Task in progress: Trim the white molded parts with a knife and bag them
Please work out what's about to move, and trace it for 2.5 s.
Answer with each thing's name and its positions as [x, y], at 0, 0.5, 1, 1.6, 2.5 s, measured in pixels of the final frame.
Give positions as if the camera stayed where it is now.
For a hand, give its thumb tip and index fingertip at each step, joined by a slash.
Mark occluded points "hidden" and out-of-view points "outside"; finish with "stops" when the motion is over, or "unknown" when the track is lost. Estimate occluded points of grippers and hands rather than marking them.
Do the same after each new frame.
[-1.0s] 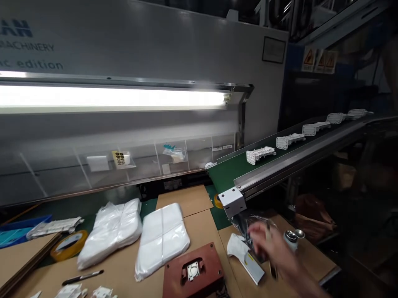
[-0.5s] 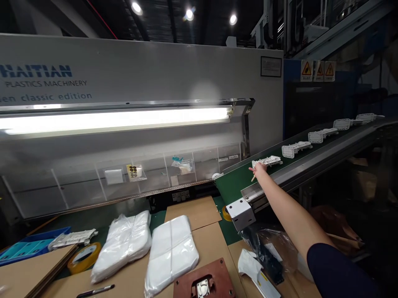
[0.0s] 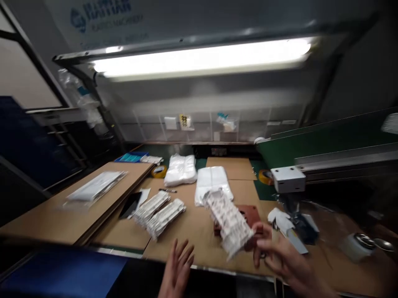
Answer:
white molded plastic part: [228, 222] outside outside outside outside
small trimming knife: [291, 275] outside outside outside outside
left hand: [181, 259]/[175, 239] outside outside outside outside
right hand: [255, 239]/[251, 231] outside outside outside outside

